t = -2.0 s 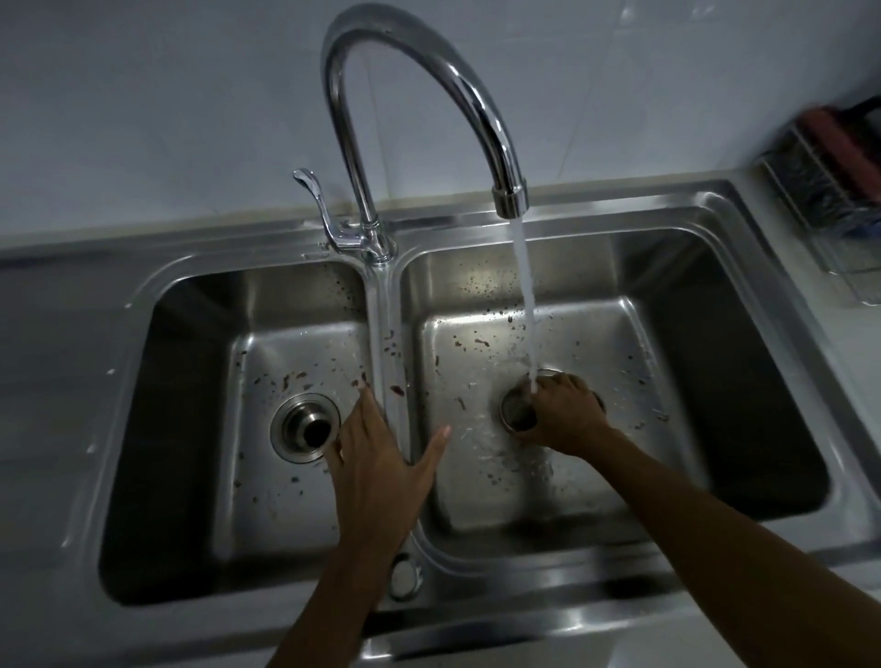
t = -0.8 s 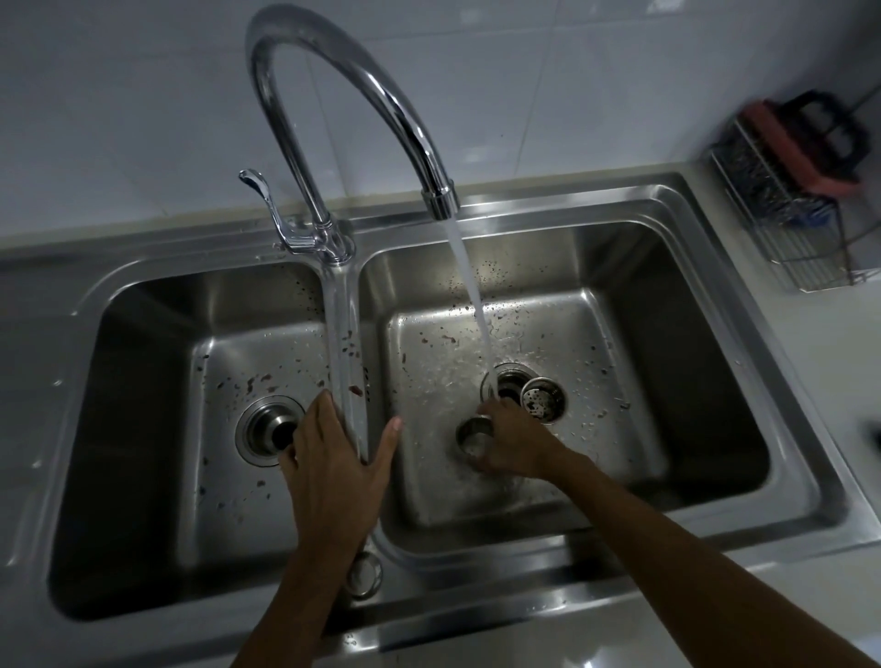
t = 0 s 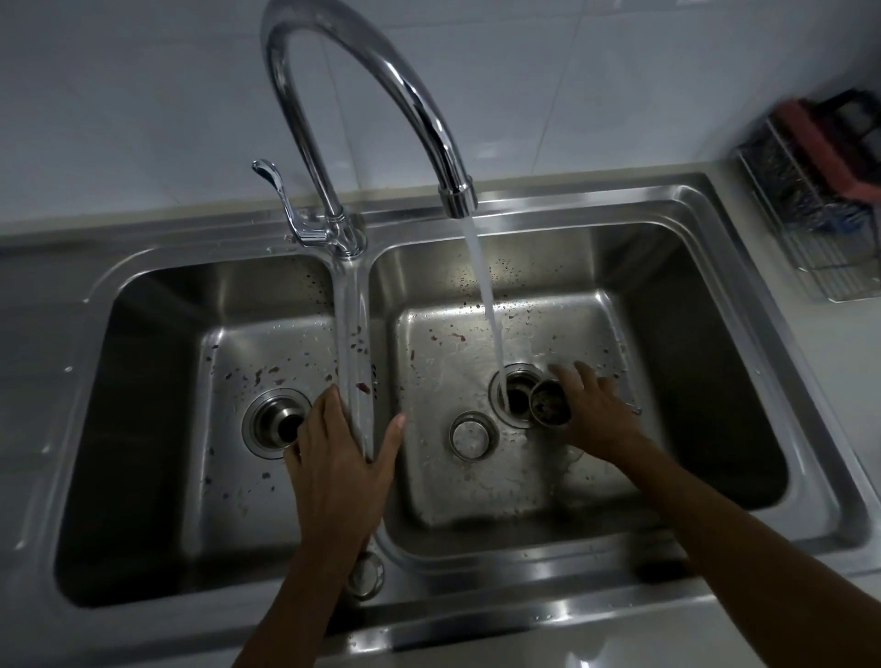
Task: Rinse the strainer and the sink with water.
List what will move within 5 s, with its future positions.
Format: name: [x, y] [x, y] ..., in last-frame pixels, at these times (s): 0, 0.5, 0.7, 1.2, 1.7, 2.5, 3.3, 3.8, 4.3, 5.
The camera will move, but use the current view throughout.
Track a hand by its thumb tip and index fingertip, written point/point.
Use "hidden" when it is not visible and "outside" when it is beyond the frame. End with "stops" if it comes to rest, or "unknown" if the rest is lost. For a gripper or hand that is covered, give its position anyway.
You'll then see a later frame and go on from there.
metal basket strainer: [551, 404] [507, 392] [508, 392] [511, 393] [517, 398] [538, 422] [526, 467] stops
left hand: [403, 421]/[334, 392] [401, 418]/[334, 392] [402, 419]/[333, 391] [401, 419]/[332, 391] [401, 417]/[333, 392] [399, 418]/[334, 393] [394, 392]/[323, 350] [288, 161]/[250, 131] [290, 202]/[273, 161] [360, 359]/[311, 302]
right hand: [557, 434]/[556, 370] [496, 413]/[515, 372] [494, 417]/[517, 376] [515, 374]/[498, 395] [494, 409]/[515, 394] [525, 440]/[555, 386] [474, 429]/[473, 390] [328, 257]/[321, 227] [316, 260]/[311, 218] [369, 308]/[374, 279]

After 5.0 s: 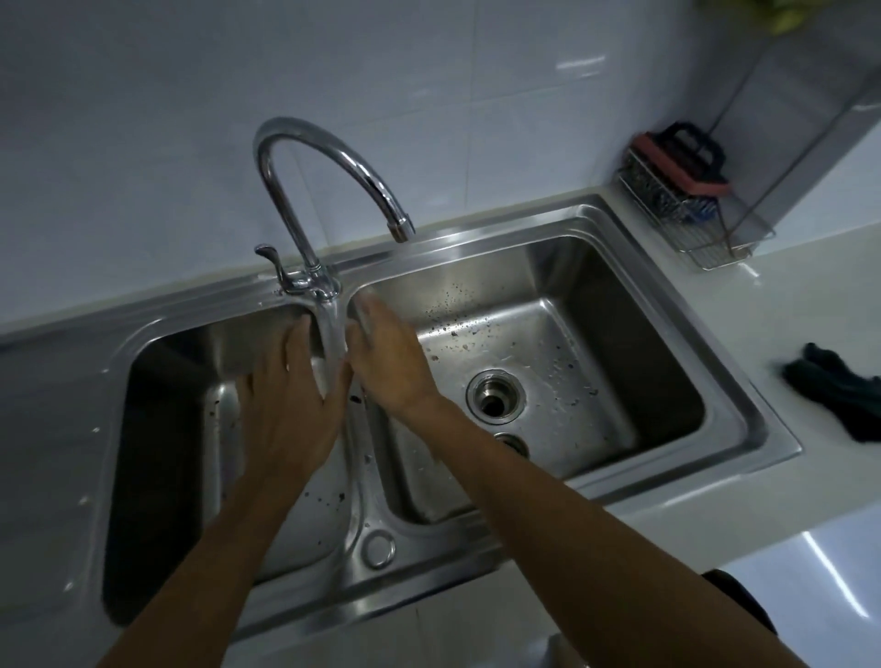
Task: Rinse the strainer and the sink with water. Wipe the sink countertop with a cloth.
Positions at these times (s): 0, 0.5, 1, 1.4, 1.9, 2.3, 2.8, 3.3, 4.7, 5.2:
dark green cloth: [836, 391] [836, 391] [757, 393] [560, 374] [418, 509] [405, 453] [343, 315] [404, 405] [547, 341] [537, 378]
left hand: [350, 359]/[306, 326] [727, 391]/[673, 346] [818, 403]/[743, 356] [561, 416]/[499, 382] [425, 466]/[339, 442] [421, 490]/[328, 463] [428, 454]/[344, 412] [425, 410]/[352, 374] [410, 404]/[344, 364] [415, 398]/[346, 361]
right hand: [351, 322]/[353, 302] [779, 374]/[777, 342] [847, 414]/[829, 366] [622, 383]/[598, 348] [423, 498]/[419, 486] [402, 471]/[377, 439] [356, 337]/[337, 305] [413, 417]/[393, 397] [541, 359]/[540, 327] [543, 397]/[522, 359]

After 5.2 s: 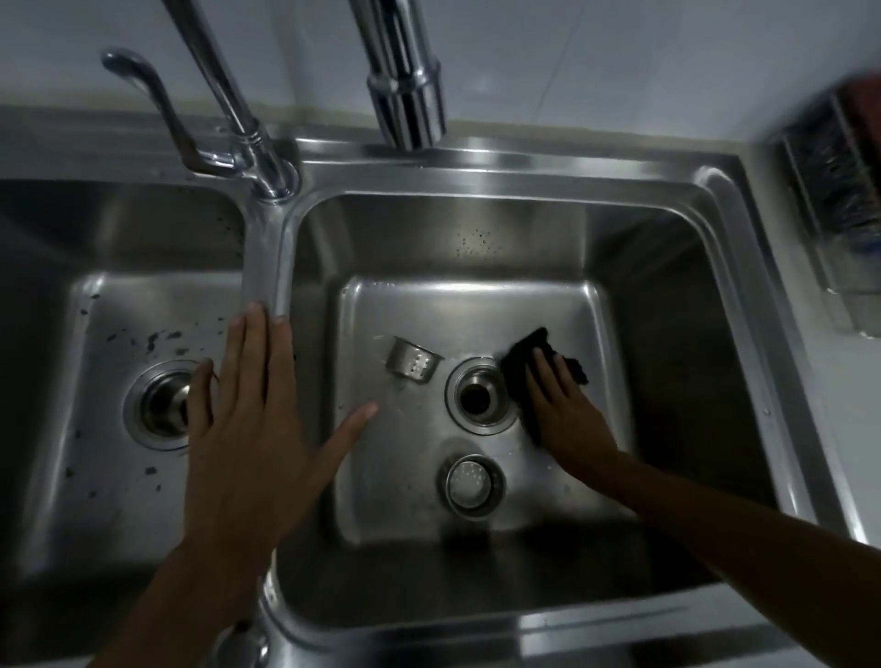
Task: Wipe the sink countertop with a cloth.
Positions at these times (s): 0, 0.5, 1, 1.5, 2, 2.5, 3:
dark green cloth: [537, 369] [406, 344] [435, 337] [543, 400] [471, 403] [542, 482] [538, 488]
right hand: [543, 415]/[534, 359] [404, 391]/[405, 338] [451, 379]/[431, 334] [571, 448]/[534, 388] [479, 438]/[455, 386] [607, 501]/[554, 479] [592, 498]/[544, 491]

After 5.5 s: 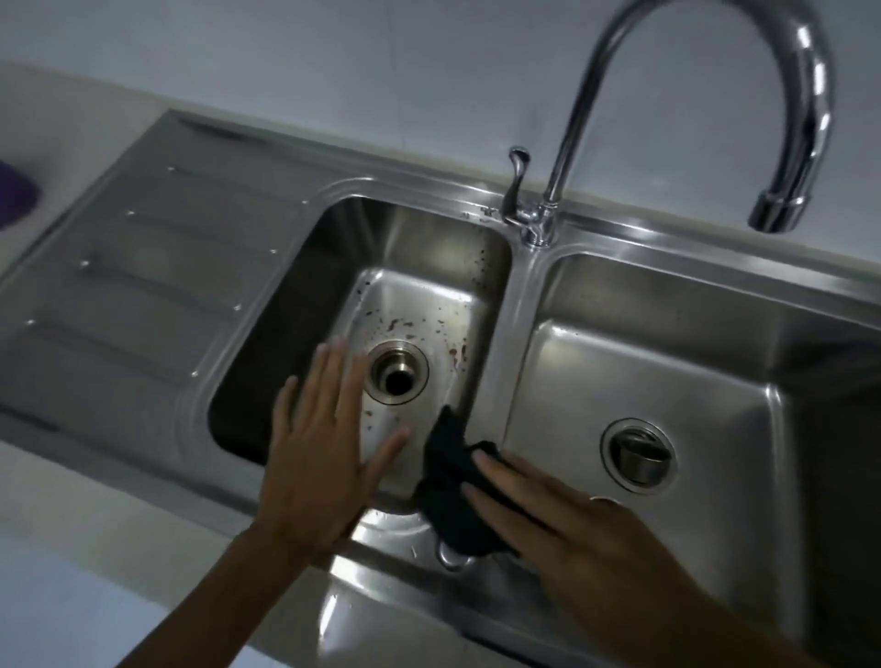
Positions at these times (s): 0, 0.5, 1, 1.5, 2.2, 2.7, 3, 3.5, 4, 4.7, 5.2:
dark green cloth: [461, 485] [428, 439] [196, 412] [308, 387] [430, 394] [359, 329] [458, 340] [464, 249] [431, 194] [339, 263] [465, 308]
left hand: [405, 426]/[358, 352] [227, 390]/[185, 330] [182, 362]/[165, 326] [244, 349]/[229, 300] [242, 351]/[231, 304] [248, 358]/[230, 303] [250, 362]/[230, 300] [249, 358]/[234, 301] stops
right hand: [519, 525]/[469, 476] [441, 453]/[436, 435] [204, 426]/[192, 366] [297, 412]/[308, 376] [406, 427]/[429, 386] [353, 360]/[356, 323] [448, 358]/[467, 330] [469, 288]/[481, 239] [432, 235]/[448, 191] [369, 271]/[350, 261] [458, 331]/[473, 305]

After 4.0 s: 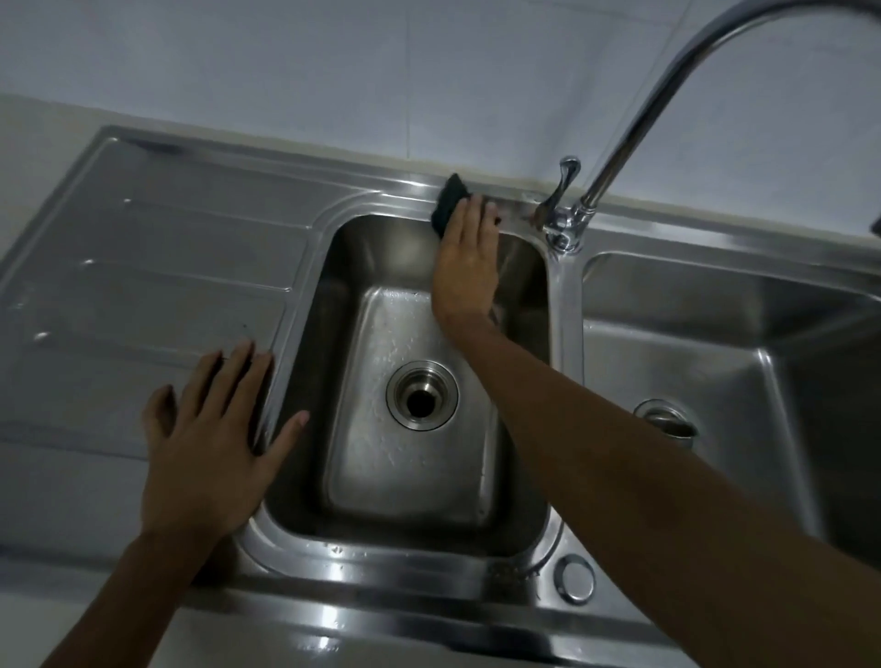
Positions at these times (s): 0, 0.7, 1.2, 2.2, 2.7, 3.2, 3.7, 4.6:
dark green cloth: [454, 207] [356, 288] [484, 318] [406, 411] [503, 286] [486, 512] [311, 504] [306, 510]
right hand: [460, 250]/[471, 201] [391, 295]/[362, 285] [480, 341]/[488, 312] [411, 432]/[407, 408] [524, 323]/[521, 296] [465, 496]/[475, 502] [317, 517]/[310, 518] [327, 545]/[323, 525]

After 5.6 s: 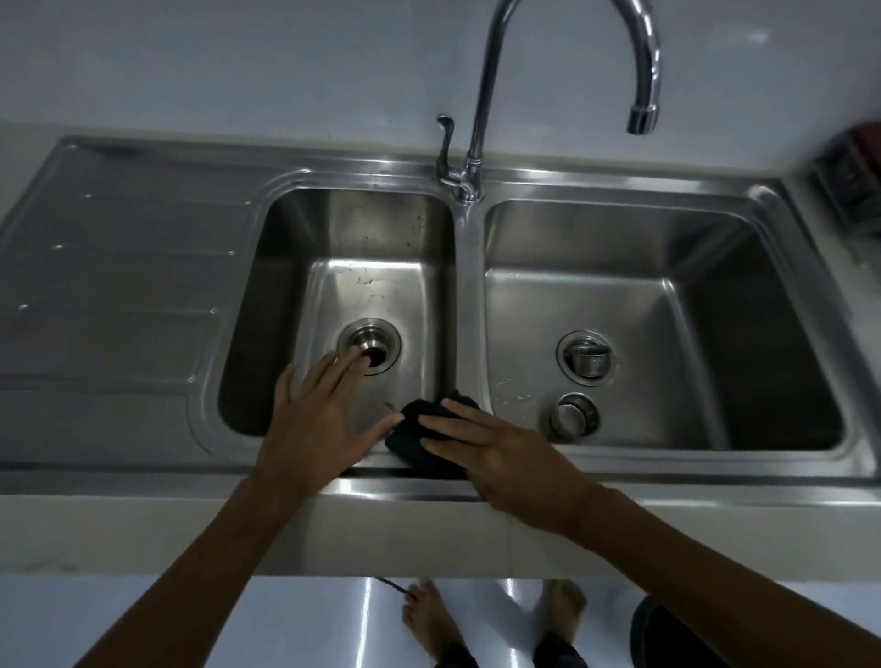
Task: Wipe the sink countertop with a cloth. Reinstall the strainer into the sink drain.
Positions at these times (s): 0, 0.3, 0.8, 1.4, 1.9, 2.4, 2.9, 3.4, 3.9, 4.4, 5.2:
metal basket strainer: [574, 416] [574, 416] [574, 416] [574, 416] [574, 416] [574, 416] [574, 416] [574, 416] [577, 417] [625, 368] [380, 300]
dark green cloth: [431, 437] [500, 440] [693, 447] outside outside outside outside outside outside outside hidden
left hand: [396, 415]/[364, 354] [433, 450]/[407, 390] [644, 479]/[588, 415] outside [830, 408]/[759, 350] [605, 372]/[592, 334] [596, 368]/[583, 357] [598, 373]/[581, 340] [578, 435]/[563, 392] [624, 388]/[610, 350] [381, 336]/[365, 290]
right hand: [468, 473]/[426, 441] [556, 508]/[512, 459] [784, 478]/[724, 436] outside outside [620, 360]/[612, 338] [611, 363]/[606, 353] [607, 368]/[603, 341] [604, 437]/[581, 390] [648, 387]/[625, 347] [398, 319]/[378, 281]

